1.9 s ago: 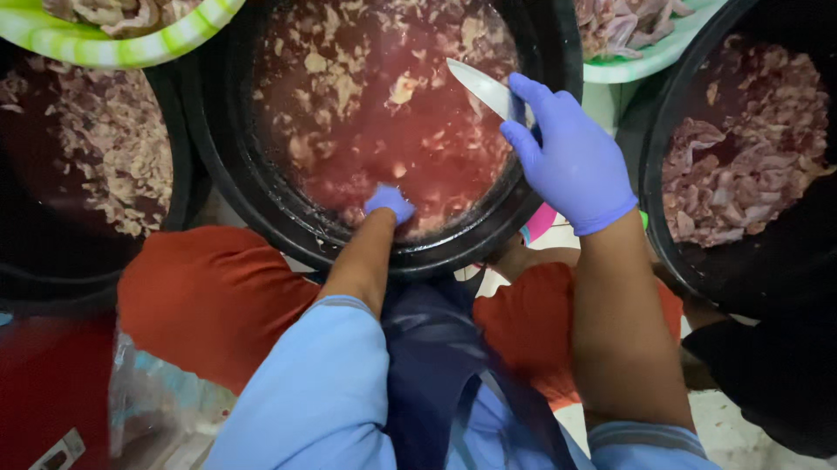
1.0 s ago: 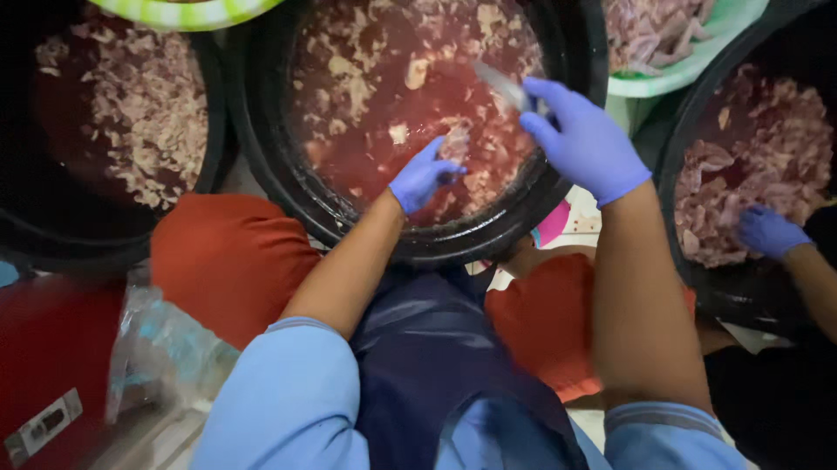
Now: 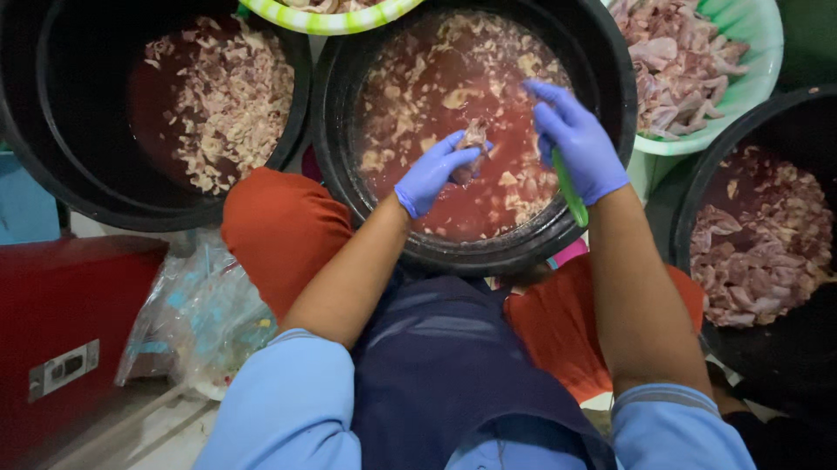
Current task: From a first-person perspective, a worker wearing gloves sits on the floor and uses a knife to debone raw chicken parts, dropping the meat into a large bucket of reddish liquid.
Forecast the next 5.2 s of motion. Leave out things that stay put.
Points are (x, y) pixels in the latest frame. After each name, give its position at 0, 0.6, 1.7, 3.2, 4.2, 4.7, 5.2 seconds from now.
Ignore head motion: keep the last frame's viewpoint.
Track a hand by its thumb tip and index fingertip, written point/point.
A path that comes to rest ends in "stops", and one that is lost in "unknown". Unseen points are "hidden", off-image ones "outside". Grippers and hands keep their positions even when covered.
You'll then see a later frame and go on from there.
green-handled knife: (555, 150) (511, 165) (487, 194) (512, 156) (563, 127) (567, 127) (576, 153)
small scrap of chicken fat: hidden hidden hidden hidden (378, 3) (425, 79) hidden
left hand: (483, 159)/(477, 138) (482, 162)/(482, 140) (466, 145)/(480, 145) (465, 172)/(475, 144) (418, 1)/outside (427, 91)/(441, 61) (283, 81)/(267, 85)
right hand: (540, 114)/(530, 92) (499, 166)/(491, 134) (483, 218)/(472, 179) (500, 149)/(490, 131) (561, 111)/(554, 89) (562, 112)/(554, 86) (563, 121)/(556, 93)

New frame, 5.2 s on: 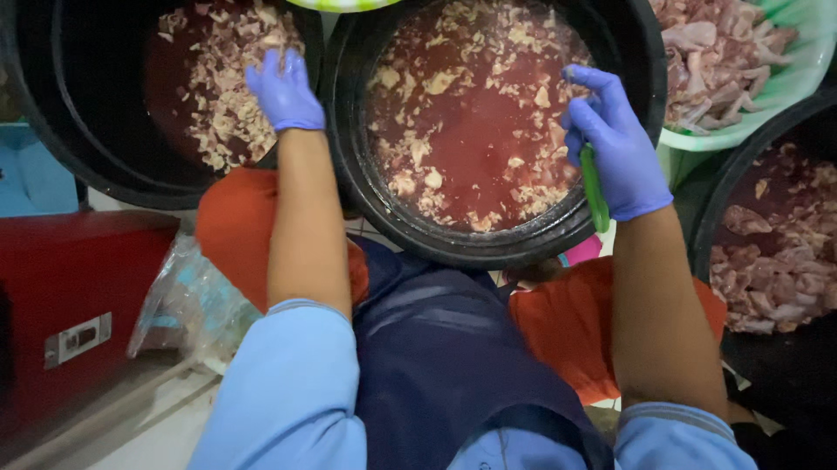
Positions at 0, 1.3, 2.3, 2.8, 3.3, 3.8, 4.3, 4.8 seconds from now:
green-handled knife: (586, 150) (488, 116) (641, 161) (640, 152) (633, 147) (558, 123) (480, 126) (489, 109)
raw chicken piece: hidden hidden hidden hidden hidden (482, 175) (455, 89) (464, 80)
left hand: (288, 63)/(272, 66) (421, 198)/(422, 178) (516, 130)/(514, 114) (500, 210)/(508, 194) (461, 230)/(466, 218) (483, 187)/(489, 152) (454, 123)/(463, 58) (453, 84)/(470, 75)
right hand: (573, 116)/(568, 85) (404, 147)/(398, 144) (607, 141)/(614, 124) (605, 139)/(614, 119) (597, 132)/(606, 112) (547, 139)/(546, 115) (474, 119)/(476, 95) (483, 106)/(477, 67)

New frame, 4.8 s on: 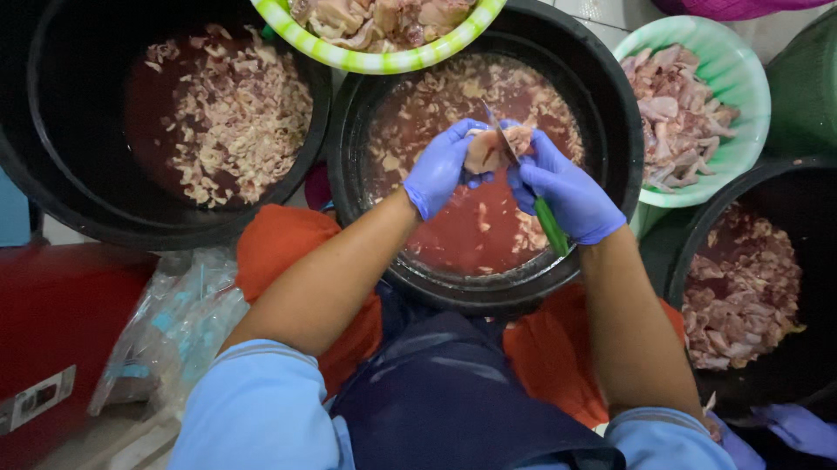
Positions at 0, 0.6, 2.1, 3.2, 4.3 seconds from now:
green-handled knife: (524, 176) (569, 166) (512, 188) (623, 169) (569, 147)
raw chicken piece: (497, 146) (540, 144) (489, 126) (523, 143) (485, 131)
left hand: (483, 147)/(499, 140) (489, 184)/(503, 167) (493, 168)/(504, 120) (510, 170)/(504, 128) (486, 172)/(474, 121)
right hand: (521, 175)/(512, 137) (564, 150)/(561, 144) (505, 181)/(508, 144) (630, 111)/(634, 95) (566, 130)/(567, 104)

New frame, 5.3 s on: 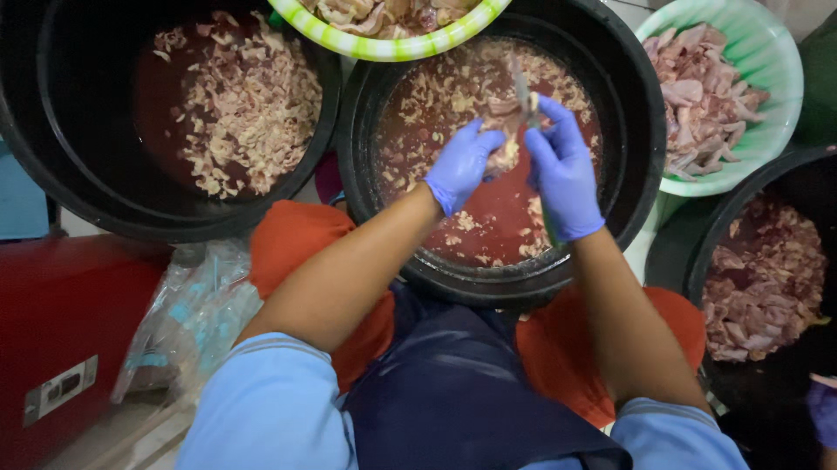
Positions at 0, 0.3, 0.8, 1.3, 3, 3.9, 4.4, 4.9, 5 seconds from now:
green-handled knife: (534, 144) (558, 121) (598, 138) (571, 154) hidden hidden (598, 246) (561, 212) (566, 186)
raw chicken piece: (504, 131) (519, 128) (520, 130) (546, 131) hidden hidden hidden hidden hidden
raw chicken piece: hidden hidden hidden hidden hidden hidden (528, 197) (502, 175) (497, 173)
left hand: (506, 140)/(506, 136) (519, 141)/(522, 145) (521, 154)/(518, 122) (538, 160)/(535, 141) (449, 241)/(433, 211) (480, 271)/(478, 268) (525, 225)/(531, 211) (495, 198)/(509, 171) (491, 194)/(505, 170)
right hand: (532, 139)/(536, 110) (551, 122)/(556, 90) (577, 133)/(614, 94) (559, 150)/(555, 127) unknown

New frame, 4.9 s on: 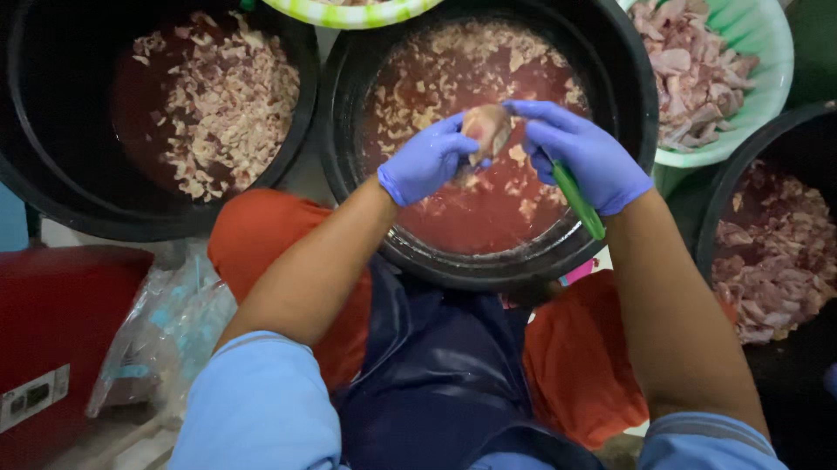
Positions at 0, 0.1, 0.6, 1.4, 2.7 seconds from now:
green-handled knife: (552, 162) (555, 131) (520, 157) (526, 150) (526, 145)
raw chicken piece: (487, 131) (481, 129) (476, 131) (491, 100) (487, 112)
left hand: (481, 159)/(494, 129) (477, 156)/(490, 129) (480, 159)/(489, 125) (470, 147)/(482, 89) (481, 105)/(508, 114)
right hand: (532, 133)/(513, 111) (545, 115)/(526, 90) (491, 145)/(475, 115) (508, 130)/(494, 111) (513, 128)/(496, 99)

